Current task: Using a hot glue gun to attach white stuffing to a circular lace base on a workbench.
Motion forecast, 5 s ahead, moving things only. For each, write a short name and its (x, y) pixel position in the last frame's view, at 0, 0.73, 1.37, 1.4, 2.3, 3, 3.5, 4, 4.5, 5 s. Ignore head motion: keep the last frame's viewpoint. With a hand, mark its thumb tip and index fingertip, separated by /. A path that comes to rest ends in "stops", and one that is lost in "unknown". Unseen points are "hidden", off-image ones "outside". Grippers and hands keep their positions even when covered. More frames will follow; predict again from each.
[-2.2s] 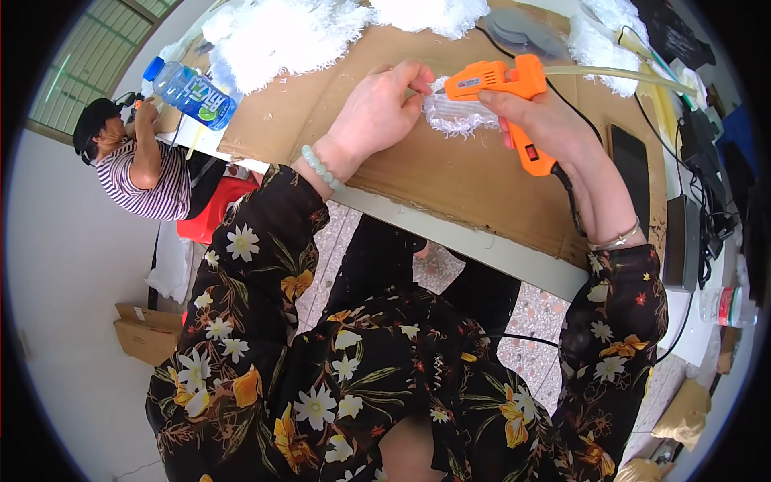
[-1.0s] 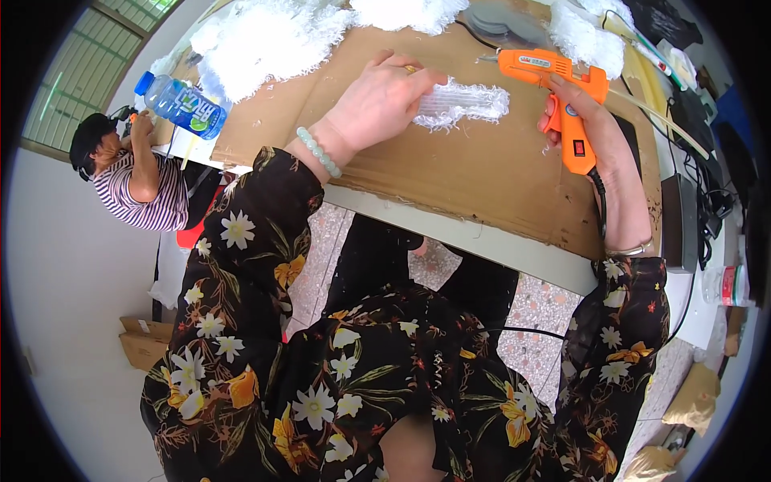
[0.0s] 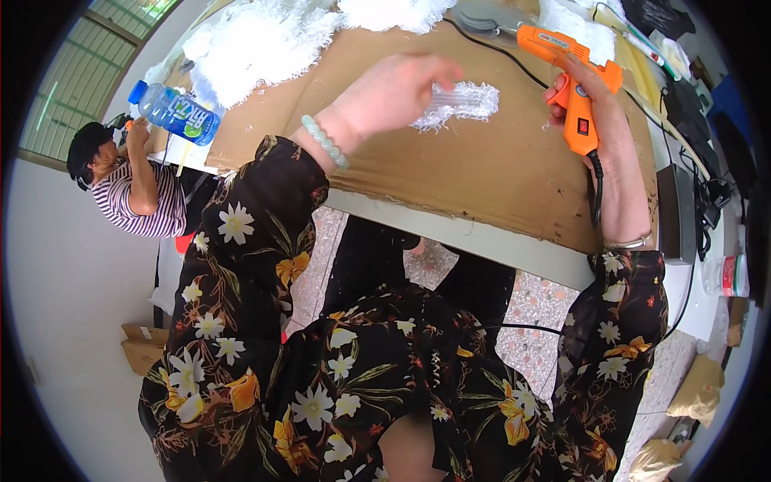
orange hot glue gun: (576, 75) (572, 74) (581, 78) (581, 79) (581, 136) (619, 97) (591, 93) (579, 106) stops
folded white fluffy fabric piece: (449, 104) (446, 102) (385, 62) (372, 51) hidden hidden hidden hidden hidden hidden
left hand: (424, 80)/(451, 74) (455, 114)/(448, 83) (401, 32)/(392, 17) (385, 17)/(378, 4) outside/(169, 3) (449, 13)/(461, 11) (466, 52)/(473, 56) (483, 71)/(489, 65) (474, 66)/(481, 61) (465, 60)/(471, 59)
right hand: (568, 55)/(561, 80) (564, 51)/(557, 73) (581, 58)/(575, 83) (584, 62)/(577, 86) (590, 132)/(574, 147) (605, 81)/(587, 98) (601, 91)/(580, 107) (587, 104)/(563, 123) (576, 104)/(557, 126) (578, 105)/(559, 126)

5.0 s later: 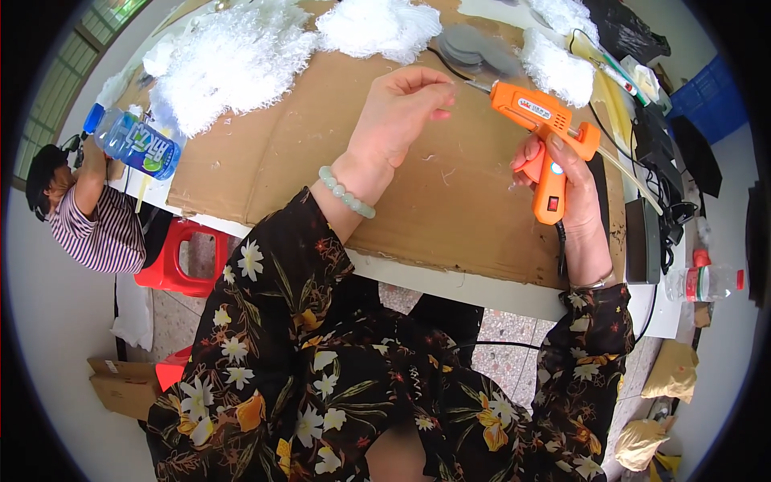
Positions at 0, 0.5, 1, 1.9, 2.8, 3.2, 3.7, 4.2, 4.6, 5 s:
orange hot glue gun: (551, 133) (547, 133) (539, 136) (549, 135) (580, 120) (581, 118) (565, 118) (565, 120) (557, 120) (555, 123)
left hand: (447, 87)/(451, 85) (419, 71)/(420, 73) (458, 96)/(466, 75) (408, 65)/(410, 62) (428, 113)/(443, 106) (498, 188)/(515, 168) (189, 199)/(194, 193) (236, 182)/(253, 190) (288, 148)/(304, 171) (316, 141)/(318, 129)
right hand: (554, 135)/(533, 153) (546, 133)/(526, 150) (527, 144)/(514, 150) (543, 136)/(527, 144) (584, 112)/(562, 119) (583, 112)/(563, 119) (569, 111)/(550, 120) (569, 114)/(549, 116) (563, 116)/(539, 119) (560, 121)/(538, 128)

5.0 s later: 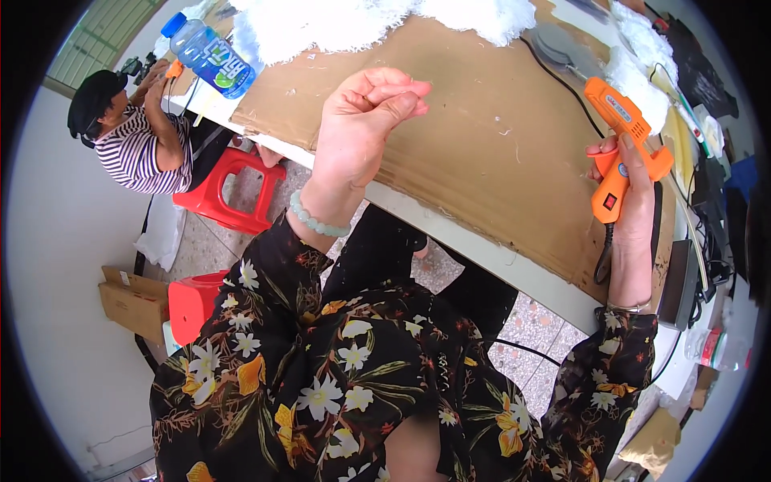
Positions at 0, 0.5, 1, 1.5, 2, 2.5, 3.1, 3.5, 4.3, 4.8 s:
left hand: (404, 92)/(408, 82) (369, 69)/(386, 86) (284, 74)/(284, 63) (278, 89)/(281, 73) (214, 83)/(239, 74) (445, 133)/(473, 86) (389, 81)/(409, 93) (428, 1)/(428, 7) outside outside

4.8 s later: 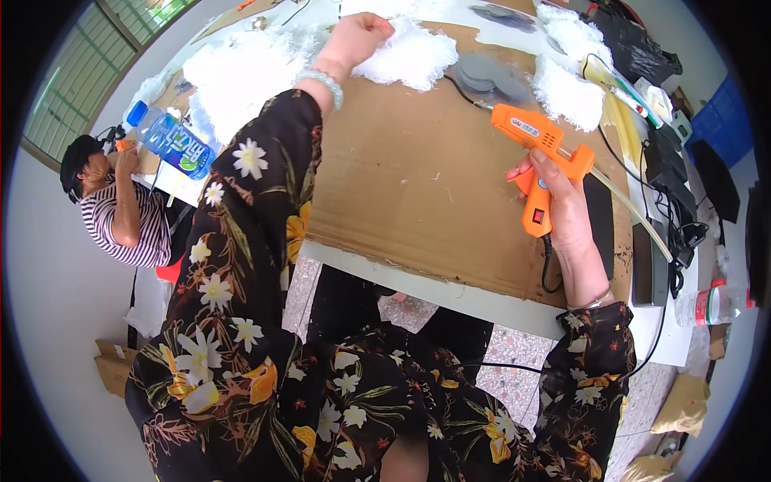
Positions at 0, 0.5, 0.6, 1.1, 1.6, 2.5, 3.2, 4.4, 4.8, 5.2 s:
orange hot glue gun: (541, 154) (543, 151) (544, 150) (564, 143) (552, 148) (493, 151) (535, 148) (587, 164) (575, 164) (578, 166)
white fluffy two-lobed fabric piece: (395, 51) (380, 118) (354, 122) (412, 179) (412, 179) (417, 186) stops
clear plastic disc: hidden hidden hidden hidden hidden hidden hidden hidden (488, 92) (467, 66)
left hand: (388, 32)/(387, 31) (346, 72)/(352, 69) (322, 75)/(329, 72) (413, 111)/(420, 111) (404, 213)/(408, 198) (409, 213)/(409, 211) (392, 200)/(388, 169) (477, 88)/(485, 75) (471, 99)/(483, 93) (461, 54)/(469, 49)
right hand: (541, 147)/(524, 152) (542, 144)/(526, 152) (543, 145)/(528, 153) (567, 134)/(547, 141) (557, 137)/(535, 147) (486, 137)/(475, 158) (543, 139)/(517, 150) (599, 162)/(578, 168) (583, 158)/(558, 166) (584, 158)/(559, 165)

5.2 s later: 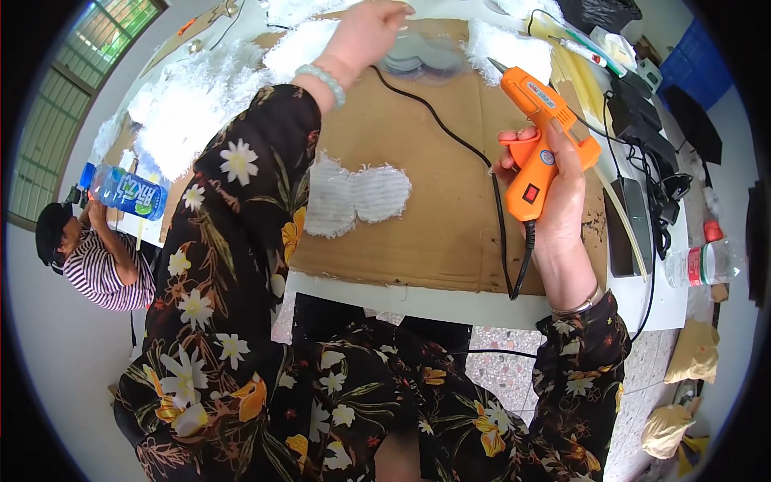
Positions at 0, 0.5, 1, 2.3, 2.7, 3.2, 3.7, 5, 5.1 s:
orange hot glue gun: (547, 131) (552, 127) (545, 133) (461, 140) (467, 140) (460, 141) (476, 140) (462, 163) (460, 162)
white fluffy two-lobed fabric piece: (353, 195) (353, 195) (353, 195) (367, 192) (370, 196) (366, 194) (368, 199) stops
clear plastic disc: (402, 31) (362, 118) hidden (346, 188) stops
left hand: (392, 20)/(402, 12) (322, 135)/(350, 112) (357, 215)/(381, 194) (330, 226)/(344, 204) (327, 222)/(342, 205) stops
right hand: (553, 121)/(523, 133) (559, 120)/(532, 129) (554, 127)/(526, 135) (466, 131)/(444, 143) (475, 134)/(445, 140) (468, 132)/(440, 147) (487, 128)/(455, 147) (467, 152)/(443, 176) (465, 152)/(440, 175)

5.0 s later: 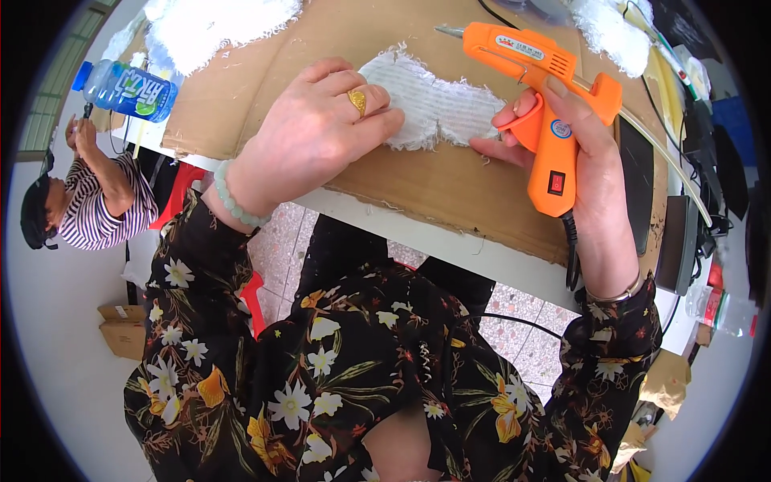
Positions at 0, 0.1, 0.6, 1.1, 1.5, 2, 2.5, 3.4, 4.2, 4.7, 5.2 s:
orange hot glue gun: (548, 94) (547, 92) (547, 92) (571, 81) (556, 78) (551, 77) (554, 65) (486, 70) (491, 73) (501, 80) (518, 87)
white fluffy two-lobed fabric piece: (434, 107) (431, 106) (428, 105) (424, 109) (423, 104) (415, 99) stops
clear plastic disc: (400, 98) (398, 98) (396, 96) (391, 100) (393, 98) (386, 95) (380, 93) (380, 93) (380, 93) (380, 93) hidden
left hand: (369, 130)/(389, 115) (365, 129)/(386, 114) (363, 127)/(382, 113) (362, 133)/(382, 117) (365, 135)/(380, 122) (355, 123)/(377, 107) (389, 171)/(403, 127) (405, 174)/(405, 136) (407, 175)/(400, 140) (401, 172)/(398, 138) (394, 167)/(400, 131)
right hand: (558, 83)/(522, 102) (556, 83)/(520, 101) (555, 81)/(519, 97) (587, 74)/(552, 83) (575, 76)/(541, 90) (568, 74)/(533, 87) (573, 66)/(534, 77) (463, 81)/(470, 81) (466, 84)/(479, 88) (483, 97)/(495, 96) (500, 105)/(510, 102)

